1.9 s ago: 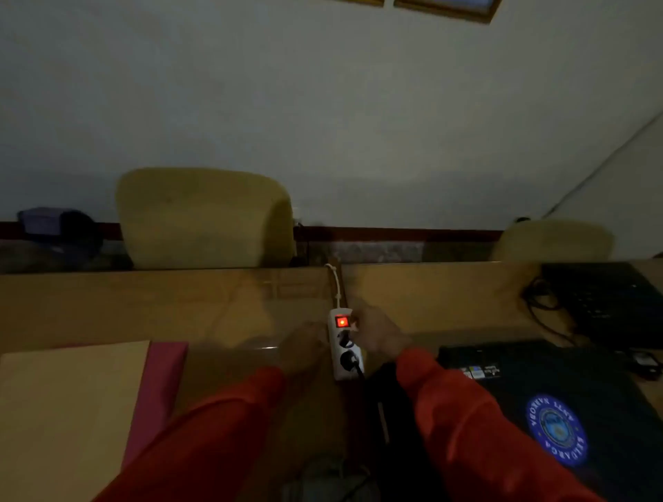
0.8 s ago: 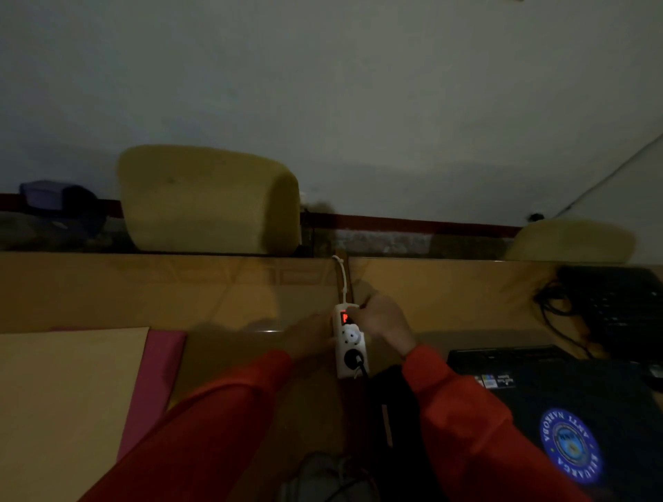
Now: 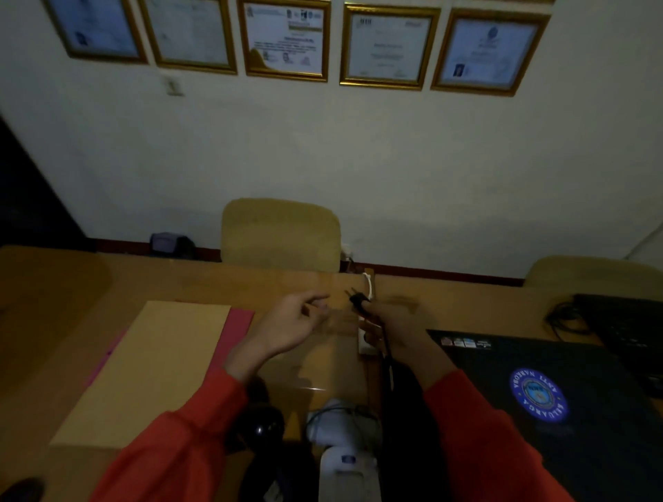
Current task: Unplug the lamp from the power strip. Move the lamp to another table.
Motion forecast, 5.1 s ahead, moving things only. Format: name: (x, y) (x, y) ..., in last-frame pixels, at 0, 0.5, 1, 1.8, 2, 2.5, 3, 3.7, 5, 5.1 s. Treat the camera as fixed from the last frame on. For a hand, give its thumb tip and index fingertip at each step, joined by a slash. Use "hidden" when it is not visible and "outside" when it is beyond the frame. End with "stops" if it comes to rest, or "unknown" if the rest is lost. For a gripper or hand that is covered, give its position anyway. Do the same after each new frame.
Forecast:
black gooseneck desk lamp: (269, 455) (269, 455) (269, 459) (140, 474) outside hidden hidden hidden hidden hidden
black two-pin lamp plug: (359, 302) (359, 366) (361, 393) (282, 370) (196, 403) outside hidden hidden hidden hidden
left hand: (328, 307)/(330, 292) (230, 454)/(238, 446) (277, 435)/(296, 414) (80, 468)/(167, 426) outside unknown
right hand: (360, 306)/(352, 311) (356, 372)/(348, 369) (359, 398)/(348, 396) (282, 378)/(272, 372) (203, 411)/(177, 409) outside unknown

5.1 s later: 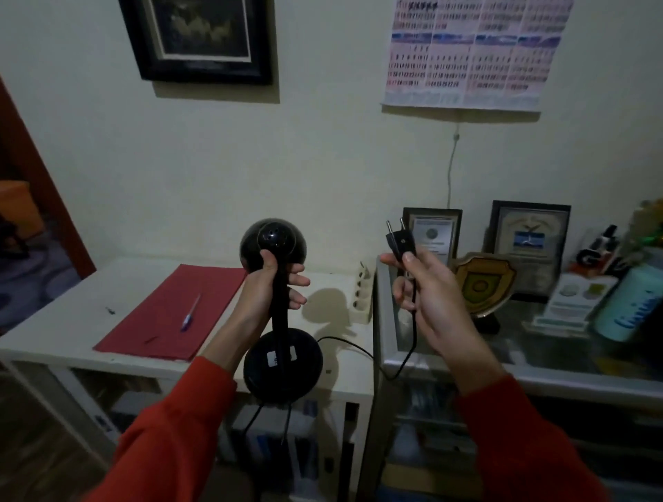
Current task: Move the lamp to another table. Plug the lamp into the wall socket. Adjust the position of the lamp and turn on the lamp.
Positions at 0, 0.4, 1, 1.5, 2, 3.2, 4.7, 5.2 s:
black gooseneck desk lamp: (280, 308) (295, 281) (293, 280) (296, 270) (293, 278) (293, 278) (293, 267) (299, 259)
black two-pin lamp plug: (400, 243) (368, 227) (366, 237) (361, 246) (369, 266) (363, 295) stops
left hand: (266, 247)/(303, 271) (287, 233)/(311, 252) (290, 239)/(309, 253) (303, 278)/(301, 269) (342, 314)/(346, 294) (347, 328)/(346, 310) (294, 315)/(285, 300) (312, 297)/(295, 298)
right hand: (403, 254)/(390, 243) (370, 234)/(361, 228) (367, 236)/(366, 234) (363, 246)/(364, 240) (361, 264)/(367, 263) (363, 291)/(367, 283) (314, 309)/(313, 288) (323, 275)/(321, 270)

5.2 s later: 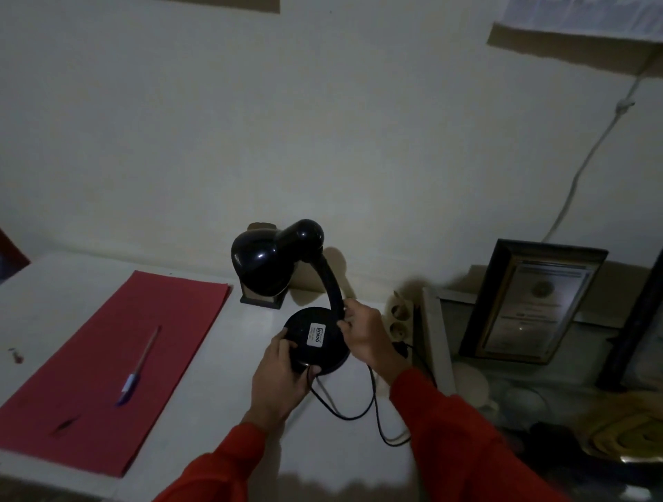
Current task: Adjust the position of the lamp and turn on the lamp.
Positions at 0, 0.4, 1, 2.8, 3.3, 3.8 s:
black gooseneck desk lamp: (306, 292) (301, 282) (303, 274) stops
left hand: (324, 362)/(297, 348) (314, 355)/(299, 337) (318, 343)/(307, 324) (318, 336)/(305, 307) (314, 339)/(302, 311) (315, 342)/(304, 313)
right hand: (342, 322)/(339, 311) (336, 298)/(334, 287) (339, 282)/(336, 266) unknown

